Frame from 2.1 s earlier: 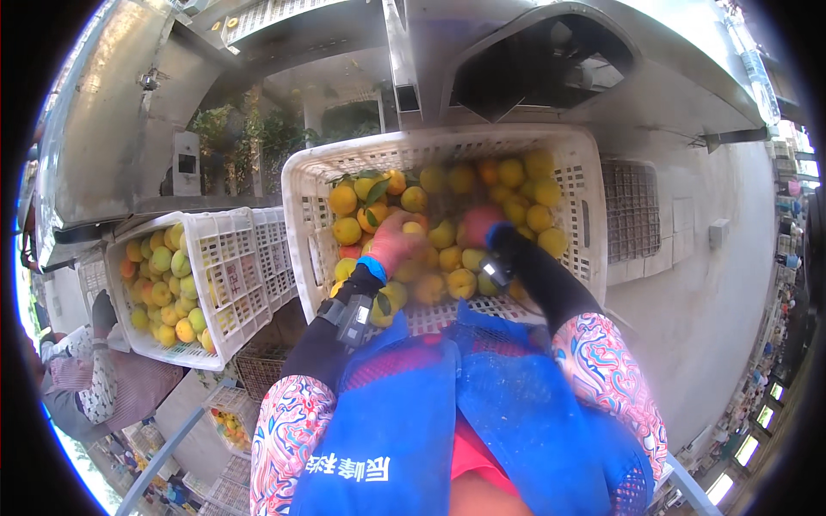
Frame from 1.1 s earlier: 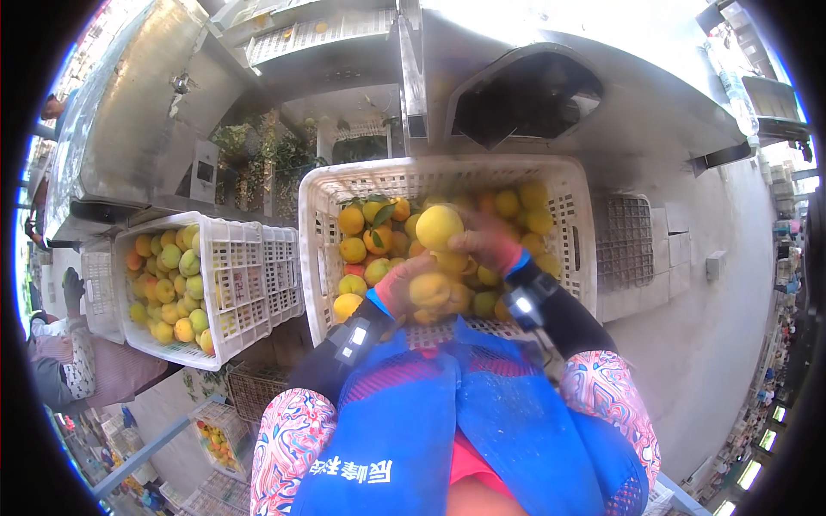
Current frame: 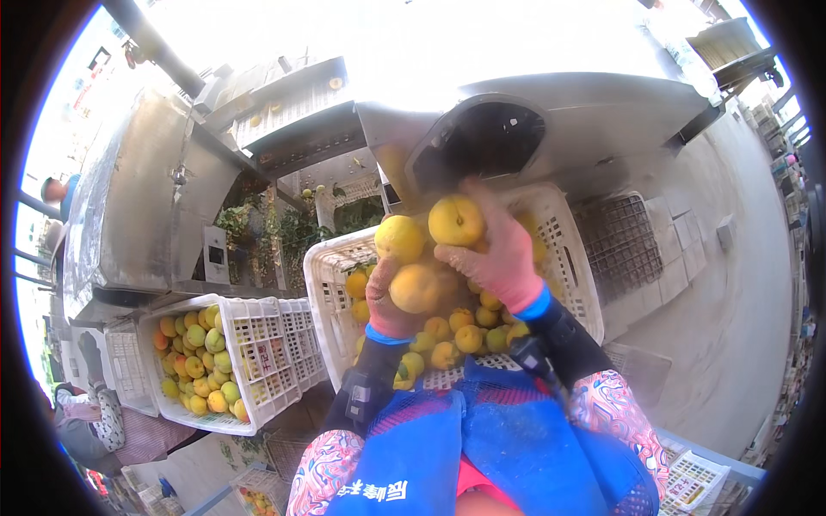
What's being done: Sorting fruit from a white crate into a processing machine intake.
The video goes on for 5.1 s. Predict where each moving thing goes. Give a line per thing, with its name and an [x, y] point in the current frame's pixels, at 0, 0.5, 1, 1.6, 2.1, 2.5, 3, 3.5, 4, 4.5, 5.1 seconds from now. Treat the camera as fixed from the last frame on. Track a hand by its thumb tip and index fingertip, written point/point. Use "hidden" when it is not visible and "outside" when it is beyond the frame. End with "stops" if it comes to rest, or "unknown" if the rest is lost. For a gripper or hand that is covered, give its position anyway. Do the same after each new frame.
yellow peach: [400, 239] [419, 245] [429, 241] hidden hidden hidden hidden hidden hidden hidden hidden
yellow-orange peach: [414, 288] [417, 294] [416, 309] [414, 262] [447, 215] hidden hidden hidden hidden hidden hidden
yellow peach with a blush: hidden hidden hidden hidden hidden hidden [422, 281] [431, 270] [413, 245] [410, 234] [440, 227]
yellow-green peach: hidden hidden hidden hidden hidden hidden hidden [464, 264] [459, 222] hidden hidden
left hand: [377, 264]/[408, 230] [382, 253]/[421, 244] [389, 227]/[444, 229] [375, 234]/[417, 229] [404, 267]/[410, 262] [428, 314]/[421, 303] [441, 302]/[431, 281] [434, 273]/[438, 261] [383, 255]/[420, 228] [382, 243]/[406, 216] [419, 228]/[430, 201]
right hand: [439, 253]/[468, 184] [448, 154]/[466, 133] [425, 277]/[438, 206] [428, 170]/[462, 133] [431, 238]/[455, 183] [436, 172]/[445, 152] [436, 284]/[434, 281] [464, 251]/[459, 244] [442, 246]/[479, 189] [424, 178]/[455, 140] [431, 255]/[455, 198]

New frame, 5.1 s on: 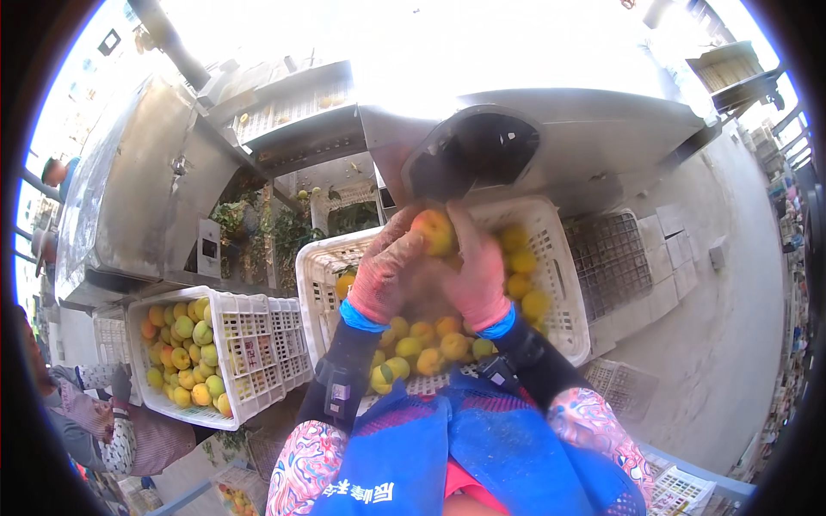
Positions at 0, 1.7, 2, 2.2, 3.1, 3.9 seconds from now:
misshapen yellow peach: hidden [394, 263] [397, 250] [402, 247] [332, 251] [445, 203]
golden peach: hidden [428, 254] [442, 236] [446, 184] hidden hidden
left hand: [413, 232]/[425, 207] [364, 263]/[397, 244] [372, 249]/[407, 230] [373, 252]/[397, 227] [314, 263]/[328, 237] [370, 286]/[370, 276]
right hand: [423, 260]/[451, 205] [428, 277]/[445, 233] [426, 261]/[455, 205] [426, 204]/[462, 159] [313, 235]/[320, 200] [433, 223]/[458, 178]

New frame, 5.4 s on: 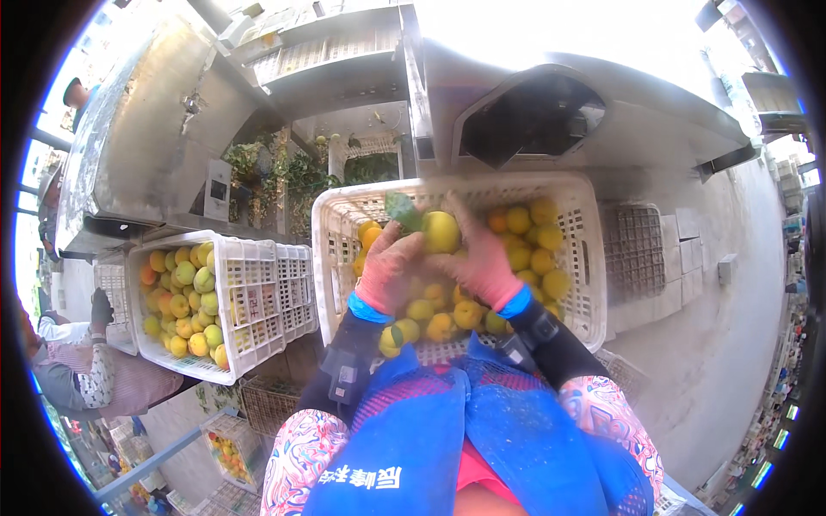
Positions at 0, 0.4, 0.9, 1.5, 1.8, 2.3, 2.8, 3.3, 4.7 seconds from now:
yellow-green peach: [439, 232] [479, 198] hidden hidden hidden hidden hidden hidden hidden
green leaf sprig: [403, 210] [312, 143] [259, 212] hidden hidden hidden hidden hidden hidden
greenish peach with a leaf: hidden hidden hidden hidden [474, 232] [455, 213] [486, 164] hidden hidden
orange peach: hidden hidden hidden hidden [420, 238] [412, 223] [427, 212] [448, 199] hidden
left hand: [419, 239]/[425, 219] [332, 156]/[347, 140] [257, 206]/[258, 204] [449, 270]/[445, 261] [458, 265]/[458, 259] [387, 242]/[422, 202] [430, 249]/[428, 183] [421, 210]/[433, 180] [409, 237]/[375, 236]
right hand: [427, 256]/[449, 193] [456, 222]/[495, 163] [483, 121]/[506, 97] [467, 277]/[465, 253] [472, 254]/[478, 214] [462, 258]/[482, 197] [477, 179]/[516, 138] [447, 225]/[463, 170] [429, 248]/[432, 226]

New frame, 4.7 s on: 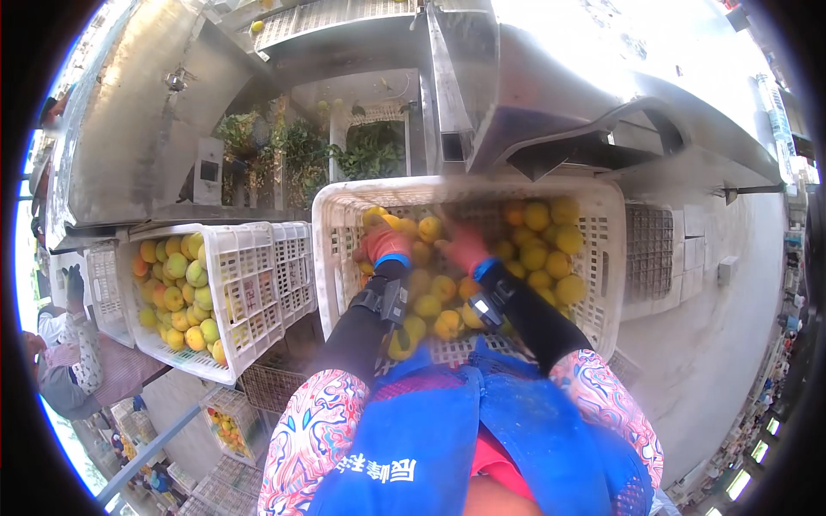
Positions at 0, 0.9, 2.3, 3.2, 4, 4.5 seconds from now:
yellow peach: [385, 226] [434, 248] hidden hidden hidden hidden
orange peach with leaves: hidden hidden hidden [455, 234] [448, 269] [514, 139]
yellow peach: hidden hidden hidden hidden [439, 305] [465, 244]
left hand: [413, 224]/[376, 220] [420, 269]/[427, 203] [421, 236]/[387, 224] [455, 284]/[461, 253] [412, 251]/[458, 234] [434, 230]/[475, 205]
right hand: [435, 238]/[439, 213] [500, 202]/[553, 162] [437, 228]/[436, 231] [449, 245]/[452, 222] [446, 298]/[473, 231] [514, 152]/[539, 121]

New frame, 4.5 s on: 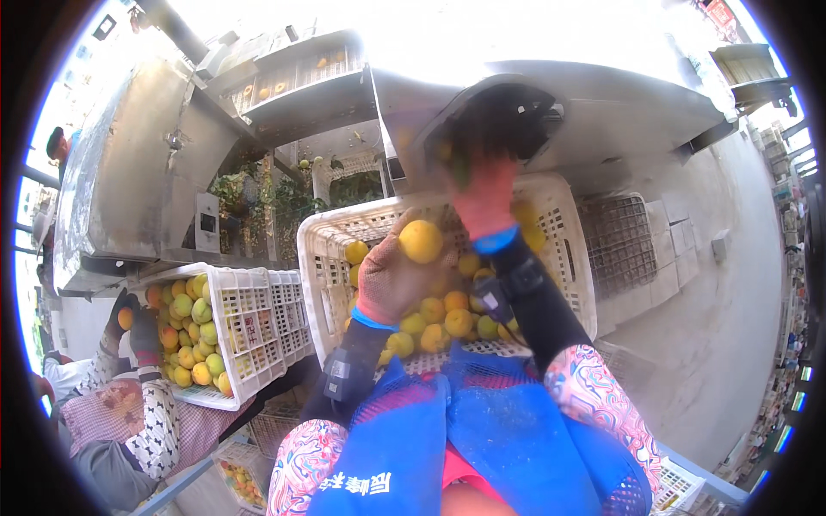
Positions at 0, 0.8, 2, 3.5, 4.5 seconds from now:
yellow peach: [419, 241] [448, 143] hidden hidden hidden
red peach: hidden hidden [415, 303] [416, 231] hidden
left hand: [390, 231]/[425, 210] [400, 242]/[398, 237] [403, 262]/[430, 263] [384, 220]/[421, 205] [430, 213]/[430, 191]
right hand: [453, 164]/[468, 134] [437, 155]/[465, 120] [424, 285]/[422, 232] [415, 262]/[425, 193] [438, 201]/[471, 150]

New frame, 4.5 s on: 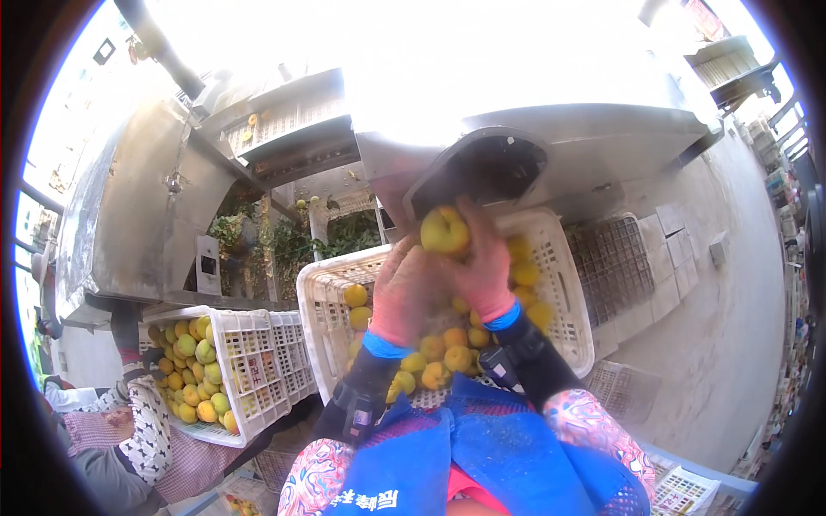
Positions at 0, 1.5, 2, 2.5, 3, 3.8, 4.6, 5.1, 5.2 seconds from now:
bright yellow peach: hidden hidden hidden [362, 344] [369, 333] [377, 286] [440, 252] hidden hidden
green peach: hidden hidden hidden [398, 330] [417, 319] [440, 217] hidden hidden hidden
left hand: [422, 261]/[422, 239] [450, 376]/[449, 350] [444, 368]/[431, 338] [352, 352]/[381, 317] [337, 348]/[400, 315] [367, 294]/[385, 265] [413, 299]/[397, 267] [417, 360]/[415, 335] [413, 358]/[416, 333]
right hand: [430, 250]/[459, 198] [472, 358]/[448, 335] [440, 335]/[428, 328] [403, 342]/[389, 295] [407, 349]/[432, 288] [424, 233]/[456, 186] [420, 272]/[457, 216] [445, 290]/[432, 275] [454, 303]/[444, 289]

